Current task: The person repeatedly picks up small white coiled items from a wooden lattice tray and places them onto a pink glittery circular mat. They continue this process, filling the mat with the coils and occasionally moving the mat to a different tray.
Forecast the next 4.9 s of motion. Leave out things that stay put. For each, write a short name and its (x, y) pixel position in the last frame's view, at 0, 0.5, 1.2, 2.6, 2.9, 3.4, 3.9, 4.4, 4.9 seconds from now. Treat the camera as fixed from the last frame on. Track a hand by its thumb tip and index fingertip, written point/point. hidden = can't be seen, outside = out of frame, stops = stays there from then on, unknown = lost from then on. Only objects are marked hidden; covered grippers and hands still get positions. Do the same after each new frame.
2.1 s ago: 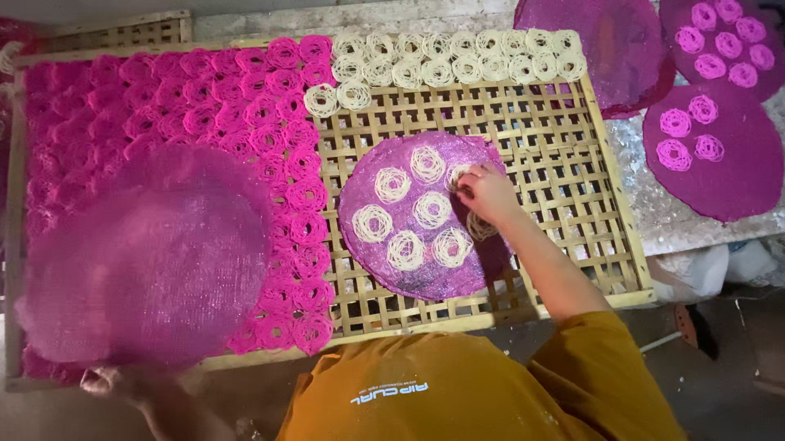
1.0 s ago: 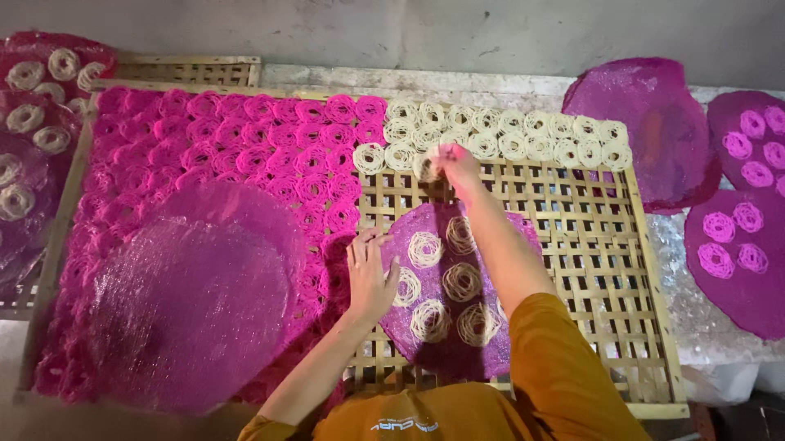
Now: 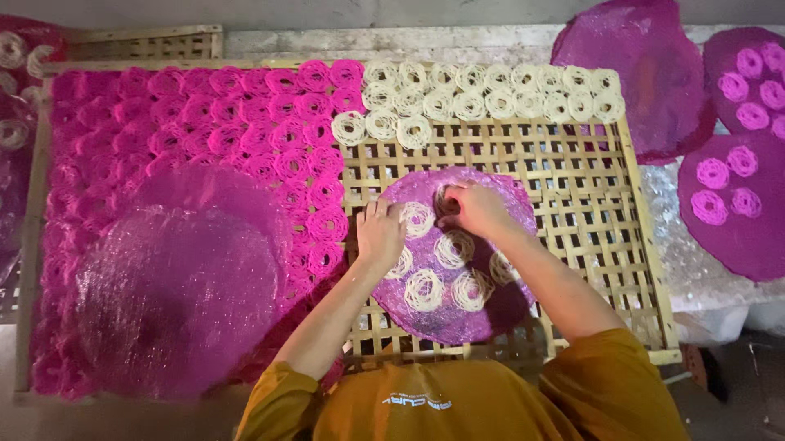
white noodle coil: (449, 200) (446, 198) (484, 149) (444, 131) stops
white noodle coil: (416, 219) (416, 219) (419, 220) (468, 130) stops
white noodle coil: (454, 249) (454, 249) (454, 249) (454, 249) (454, 249) (449, 244) (494, 208) (497, 126) (500, 125)
left hand: (404, 224)/(400, 207) (406, 215)/(400, 200) (415, 217)/(410, 212) (440, 240)/(440, 221) (434, 242)/(432, 223) (434, 240)/(426, 229) (451, 252)/(438, 221) (364, 256)/(355, 236) (365, 250)/(359, 243)
right hand: (441, 222)/(449, 202) (442, 206)/(445, 196) (478, 136)/(477, 134) (465, 117)/(462, 111) (465, 123)/(471, 102) (482, 224)/(476, 210) (484, 201)/(479, 195) (487, 112)/(481, 112) (495, 109)/(494, 108)

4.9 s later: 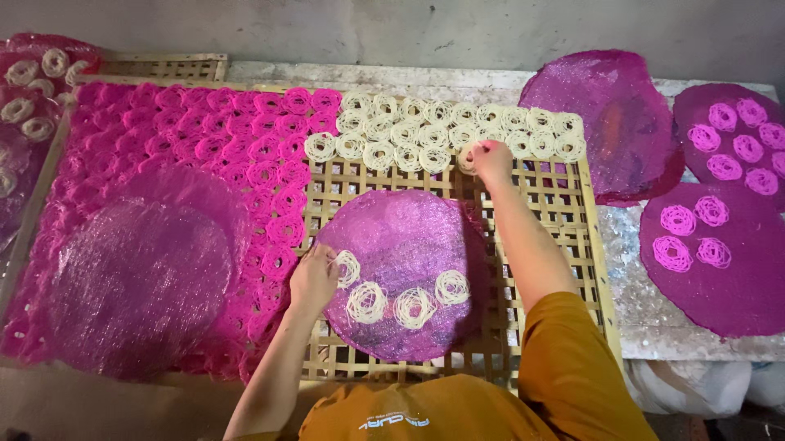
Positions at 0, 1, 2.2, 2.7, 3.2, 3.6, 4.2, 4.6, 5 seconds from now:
white noodle coil: (343, 268) (344, 268) (491, 157) (494, 162) stops
white noodle coil: (451, 288) (451, 288) (451, 288) (452, 286) (517, 244) (522, 163) stops
white noodle coil: (413, 307) (413, 307) (413, 307) (413, 307) (413, 307) (413, 307) (428, 299) (502, 265) (546, 167)
left hand: (335, 265)/(330, 257) (337, 266)/(333, 254) (436, 297)/(442, 273) (437, 282)/(440, 269) (474, 277)/(474, 261) (400, 309)/(402, 288) (426, 313)/(428, 295) (442, 277)/(456, 262) (349, 282)/(352, 265)
right hand: (471, 144)/(472, 143) (464, 155)/(469, 147) (492, 147)/(492, 142) (497, 172)/(501, 163) (515, 230)/(510, 225) (521, 154)/(518, 139) (468, 267)/(463, 274) (512, 250)/(502, 248) (548, 157)/(550, 143)

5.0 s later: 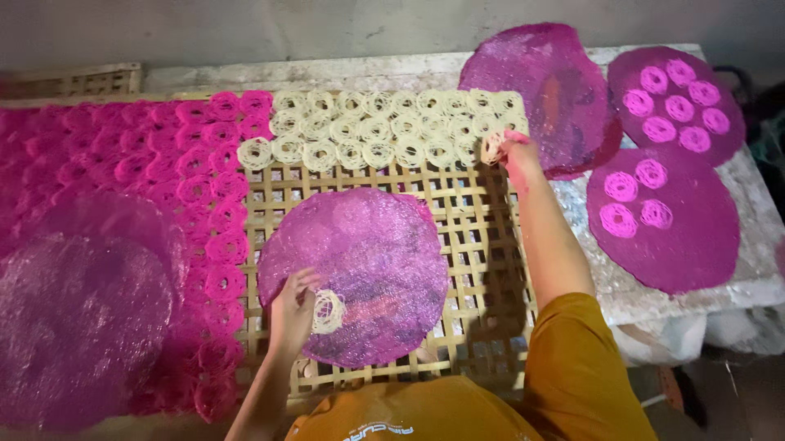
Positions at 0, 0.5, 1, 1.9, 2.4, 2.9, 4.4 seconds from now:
round pink mesh mat: (353, 277) (353, 277) (353, 277) (353, 277) (353, 277) (356, 273) (286, 227)
white noodle coil: (325, 311) (325, 311) (332, 304) (518, 154) stops
left hand: (310, 288)/(313, 271) (312, 306)/(307, 287) (343, 311)/(339, 302) (330, 300)/(324, 285) (299, 293)/(281, 271) (302, 272)/(280, 250) (232, 272)/(238, 265)
right hand: (497, 136)/(497, 122) (499, 146)/(507, 131) (395, 276)/(389, 275) (525, 130)/(518, 128) (516, 167)/(524, 158) (419, 233)/(428, 212) (250, 344)/(238, 309)

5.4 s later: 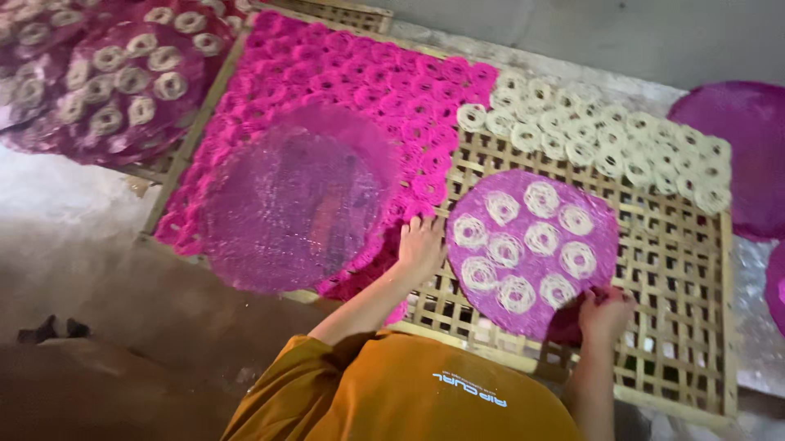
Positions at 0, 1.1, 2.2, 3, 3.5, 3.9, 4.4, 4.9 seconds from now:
round pink mesh mat: (531, 254) (347, 211) (318, 218) (318, 218) (318, 218) (330, 216) stops
white noodle coil: (578, 258) (407, 217) (389, 226) (481, 152) (467, 142) stops
white noodle coil: (575, 219) (390, 184) (376, 191) (376, 191) (377, 195) (417, 199) stops
white noodle coil: (541, 198) (349, 162) (336, 143) stops
white noodle coil: (502, 207) (303, 158) (294, 144) stops
white noodle coil: (542, 238) (363, 212) (353, 209) stops
white noodle coil: (469, 232) (284, 201) (269, 164) stops
white noodle coil: (504, 250) (320, 197) (306, 173) stops
white noodle coil: (478, 274) (300, 238) (279, 207) stops
white noodle coil: (516, 294) (341, 259) (320, 251) stops
white noodle coil: (557, 290) (381, 247) (360, 249) stops
left hand: (445, 248)/(440, 225) (296, 135)/(303, 120) (363, 220)/(366, 205) (368, 199)/(362, 177) (373, 201)/(370, 186) (412, 202)/(407, 185) (362, 189)/(361, 176) (346, 181)/(343, 160)
right hand: (588, 287)/(602, 286) (413, 293)/(413, 289) (394, 248)/(387, 230) (479, 137)/(480, 131) (473, 144)/(485, 125) (432, 198)/(427, 201) (423, 197)/(426, 187) (431, 192)/(435, 190)

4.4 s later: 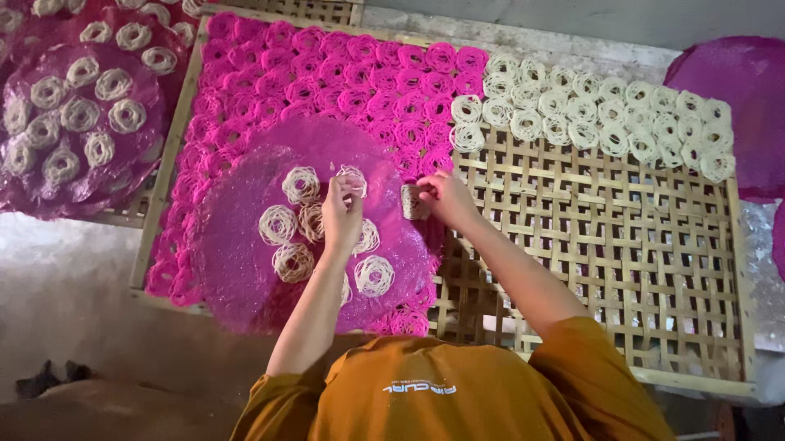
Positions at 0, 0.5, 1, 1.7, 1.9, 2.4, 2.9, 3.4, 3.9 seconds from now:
round pink mesh mat: (329, 235) (329, 235) (329, 235) (336, 228) (347, 241) (341, 231) (341, 231) (346, 224) (367, 232)
white noodle coil: (415, 202) (420, 201) (470, 160) stops
white noodle coil: (351, 183) (351, 183) (351, 183) (354, 183) (395, 200) (471, 196) stops
white noodle coil: (300, 185) (300, 185) (300, 185) (300, 185) (300, 185) (300, 185) (300, 185) (319, 186) (356, 207)
white noodle coil: (313, 220) (313, 220) (313, 220) (313, 220) (313, 220) (313, 220) (313, 220) (320, 223) (332, 251)
left hand: (357, 197)/(354, 184) (338, 189)/(331, 168) (343, 186)/(332, 173) (373, 196)/(364, 181) (408, 216)/(399, 198) (326, 230)/(324, 218) (292, 189)/(278, 171) (315, 186)/(317, 184) (341, 206)/(345, 209)
right hand: (421, 195)/(422, 183) (428, 188)/(432, 185) (478, 140)/(475, 134) (437, 185)/(431, 175) (417, 196)/(413, 194) (476, 179)/(474, 175) (476, 173)/(482, 166) (390, 199)/(393, 184) (373, 196)/(374, 191)

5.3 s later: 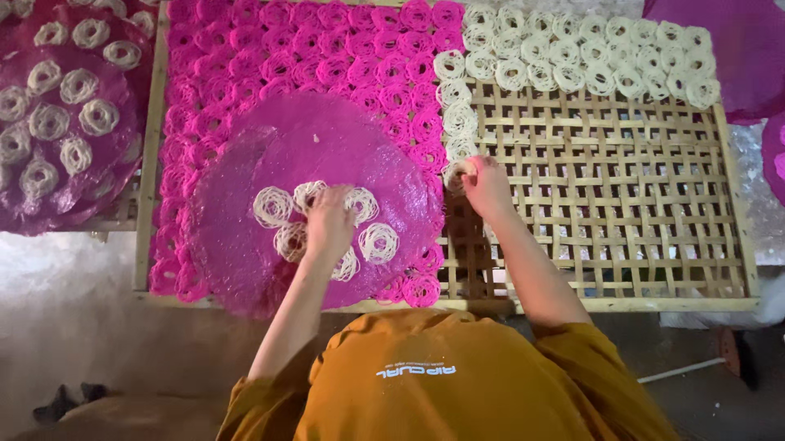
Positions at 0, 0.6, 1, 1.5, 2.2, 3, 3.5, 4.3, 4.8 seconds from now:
round pink mesh mat: (331, 211) (335, 216) (352, 217) (337, 216) (310, 215) (358, 216) (357, 222) (320, 214) (324, 215)
white noodle coil: (359, 205) (359, 205) (376, 232) (385, 229) (447, 204) (462, 204) stops
white noodle coil: (272, 206) (272, 206) (303, 199) (277, 195) (248, 225) (332, 210) (366, 212) (417, 216) (411, 217)
white noodle coil: (312, 197) (312, 197) (342, 206) (324, 203) (378, 213) stops
white noodle coil: (292, 240) (292, 240) (307, 233) (296, 234) (286, 256) stops
white noodle coil: (342, 262) (342, 262) (340, 259) (339, 256) (326, 262) (347, 266) (344, 267) stops
left hand: (350, 208)/(344, 187) (355, 203)/(345, 191) (347, 229)/(334, 216) (257, 219)/(255, 216) (228, 232)/(241, 228) (315, 222)/(323, 214) (348, 222)/(356, 216) (231, 227)/(230, 222) (376, 211)/(376, 190)
right hand: (463, 175)/(470, 158) (396, 221)/(395, 210) (382, 216)/(380, 211) (391, 218)/(388, 211) (452, 197)/(448, 187) (374, 228)/(383, 200) (369, 218)/(368, 214) (473, 205)/(467, 200) (417, 217)/(413, 200)

